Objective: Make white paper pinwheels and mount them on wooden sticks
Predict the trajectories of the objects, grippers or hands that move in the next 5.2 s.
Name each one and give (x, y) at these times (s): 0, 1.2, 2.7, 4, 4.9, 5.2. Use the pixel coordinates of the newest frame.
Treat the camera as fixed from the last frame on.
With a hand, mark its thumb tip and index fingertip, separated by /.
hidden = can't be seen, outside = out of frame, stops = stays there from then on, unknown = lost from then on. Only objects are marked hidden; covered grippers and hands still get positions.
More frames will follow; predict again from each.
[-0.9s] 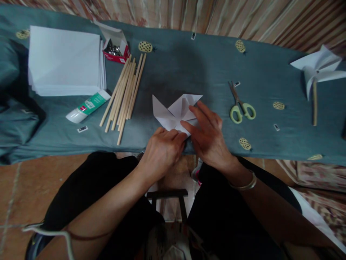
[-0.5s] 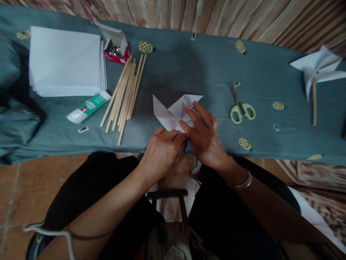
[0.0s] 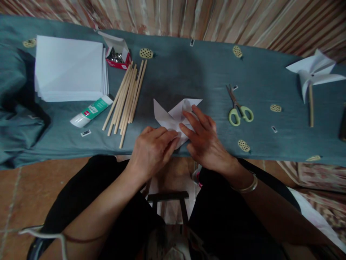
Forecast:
white paper pinwheel: (176, 121) (177, 120) (183, 112) (191, 116) (182, 114) (185, 114)
left hand: (179, 139)/(178, 138) (154, 116)/(166, 121) (192, 122)/(186, 108) (161, 112)/(181, 107) (193, 123)/(186, 111) (195, 119)/(188, 113)
right hand: (189, 139)/(173, 124) (185, 128)/(175, 127) (189, 138)/(182, 115) (197, 139)/(190, 111) (194, 143)/(183, 121) (193, 146)/(190, 119)

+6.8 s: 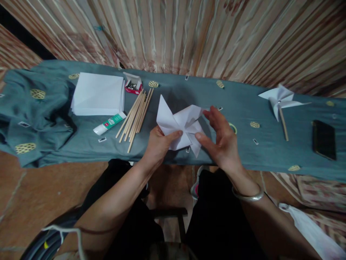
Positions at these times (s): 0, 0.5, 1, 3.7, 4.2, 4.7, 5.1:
white paper pinwheel: (183, 129) (185, 127) (182, 128) (52, 72) (54, 74) (87, 78) (142, 90)
left hand: (184, 131)/(180, 125) (184, 130)/(178, 124) (183, 131)/(177, 124) (66, 84)/(54, 79) (67, 85)/(57, 79) (98, 87)/(88, 83) (147, 94)/(139, 86)
right hand: (195, 135)/(209, 106) (194, 130)/(200, 110) (183, 131)/(188, 119) (109, 74)/(113, 68) (125, 83)/(126, 87) (172, 118)/(172, 117) (191, 130)/(186, 127)

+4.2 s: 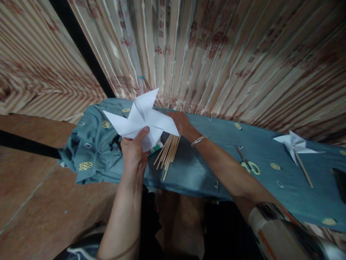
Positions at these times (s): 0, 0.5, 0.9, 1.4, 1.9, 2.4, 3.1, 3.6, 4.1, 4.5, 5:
white paper pinwheel: (144, 121) (163, 125) (193, 133) (202, 134) (201, 135) (199, 134) (204, 138) (213, 146) (225, 152) (226, 154) (225, 156)
metal thumbtack: hidden hidden hidden hidden (212, 161) (212, 161) (210, 162) (237, 156) (231, 159) (229, 162) (228, 161)
left hand: (151, 129)/(143, 123) (170, 131)/(161, 127) (199, 138)/(190, 129) (206, 138)/(199, 131) (204, 139)/(197, 134) (203, 139)/(195, 136) (206, 141)/(201, 138) (216, 150)/(209, 145) (228, 159)/(223, 154) (226, 160)/(223, 153) (225, 161)/(222, 151)
right hand: (168, 120)/(167, 122) (206, 152)/(203, 150) (221, 165)/(215, 160) (216, 163)/(209, 159) (212, 163)/(208, 162) (217, 158)/(214, 155) (214, 163)/(209, 165) (240, 160)/(241, 158) (239, 164)/(233, 163) (234, 166)/(233, 163) (233, 166)/(233, 164)

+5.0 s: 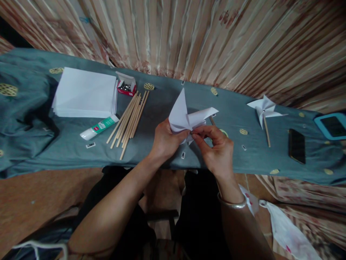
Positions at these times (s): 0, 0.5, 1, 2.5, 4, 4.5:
white paper pinwheel: (188, 126) (189, 127) (189, 127) (189, 127) (194, 134) (193, 135)
left hand: (188, 132)/(186, 121) (189, 132)/(187, 122) (189, 132)/(187, 122) (193, 135)/(187, 121) (195, 138)/(189, 131) (195, 138)/(188, 131)

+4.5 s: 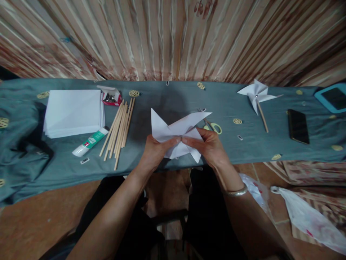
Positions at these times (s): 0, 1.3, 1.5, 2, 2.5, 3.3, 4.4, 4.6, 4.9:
metal thumbtack: (181, 139) (181, 139) (181, 139) (181, 139) (181, 137) (178, 140) (179, 133) stops
left hand: (182, 139)/(176, 133) (182, 139)/(175, 134) (182, 139)/(175, 134) (181, 139)/(176, 135) (181, 141)/(176, 135) (178, 144)/(175, 137) (125, 118)/(126, 115) (112, 119)/(114, 114) (117, 116)/(117, 114)
right hand: (181, 141)/(182, 137) (180, 142)/(181, 136) (180, 142)/(181, 136) (179, 142)/(181, 136) (181, 139)/(182, 135) (177, 142)/(179, 139) (179, 135)/(182, 131) stops

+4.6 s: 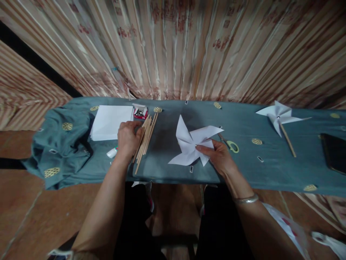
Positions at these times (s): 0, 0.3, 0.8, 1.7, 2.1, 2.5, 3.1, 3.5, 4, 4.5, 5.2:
white paper pinwheel: (195, 145) (196, 144) (202, 144) (220, 192) (218, 189) (218, 191) (211, 175) (205, 162) (195, 162) stops
metal thumbtack: (196, 146) (197, 144) (203, 145) hidden hidden hidden hidden (207, 163) (197, 162) stops
wooden stick: hidden (141, 133) (160, 128) (207, 171) (211, 172) (210, 173) (199, 186) (193, 194) (187, 196) (185, 198) (184, 196)
left hand: (140, 129)/(142, 125) (143, 127)/(143, 125) (165, 122)/(163, 118) (207, 176)/(206, 174) stops
right hand: (196, 147)/(198, 145) (197, 146)/(198, 144) (202, 147)/(205, 143) (231, 191)/(227, 182) (228, 188)/(226, 180) (226, 190)/(228, 181) (223, 175)/(219, 175) (208, 165)/(207, 162) (198, 164)/(197, 160) (195, 166)/(194, 161) (195, 165)/(194, 159)

